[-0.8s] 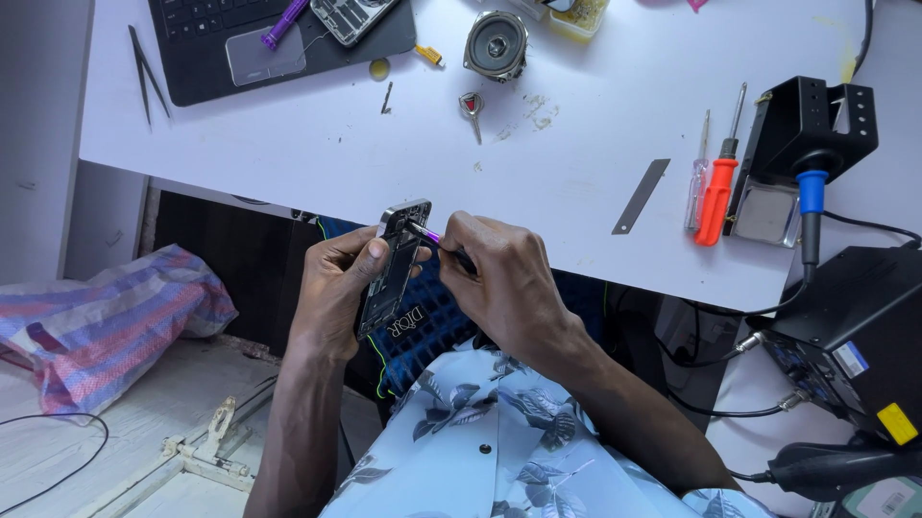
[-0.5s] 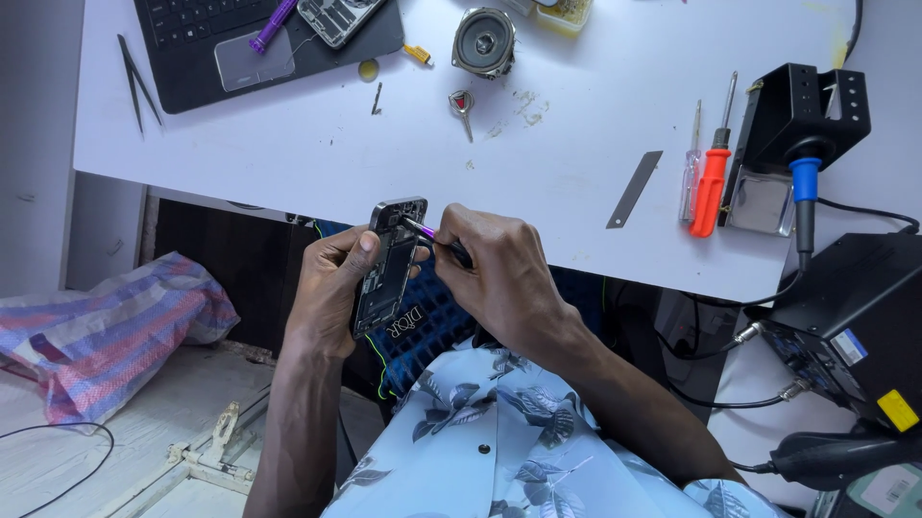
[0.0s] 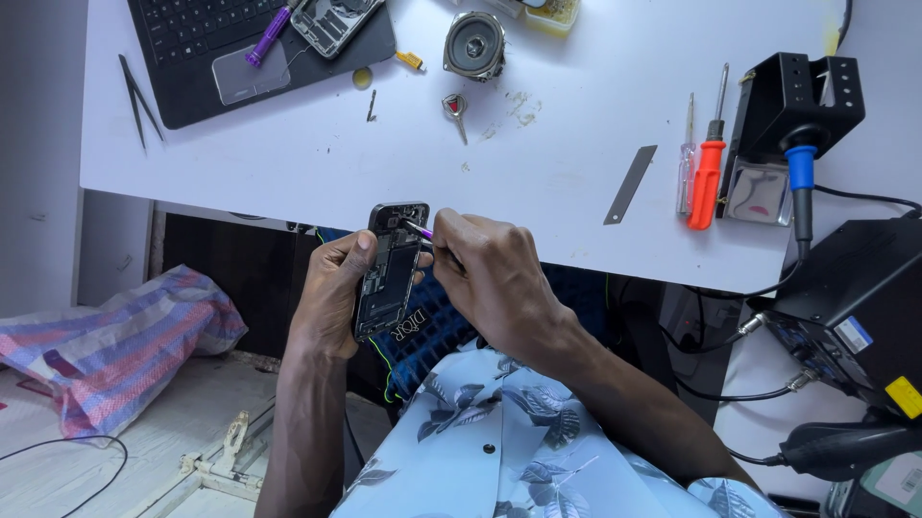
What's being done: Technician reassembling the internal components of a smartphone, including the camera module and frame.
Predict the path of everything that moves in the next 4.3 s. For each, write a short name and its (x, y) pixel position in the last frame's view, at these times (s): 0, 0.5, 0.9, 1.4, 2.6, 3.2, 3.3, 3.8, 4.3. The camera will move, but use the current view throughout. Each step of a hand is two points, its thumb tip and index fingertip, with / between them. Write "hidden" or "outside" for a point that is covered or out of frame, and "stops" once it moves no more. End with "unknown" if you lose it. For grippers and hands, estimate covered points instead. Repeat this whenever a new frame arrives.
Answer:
left hand: (386, 226)/(399, 258) (386, 217)/(395, 258) (385, 214)/(398, 255) (386, 211)/(397, 256) (367, 230)/(393, 246) (380, 227)/(383, 268) (380, 227)/(383, 269) (357, 223)/(394, 244) (370, 245)/(405, 234)
right hand: (442, 244)/(444, 264) (440, 246)/(441, 267) (438, 246)/(438, 258) (437, 248)/(432, 256) (439, 251)/(441, 262) (439, 256)/(440, 265) (439, 254)/(441, 264) (439, 247)/(451, 252) (444, 238)/(457, 245)

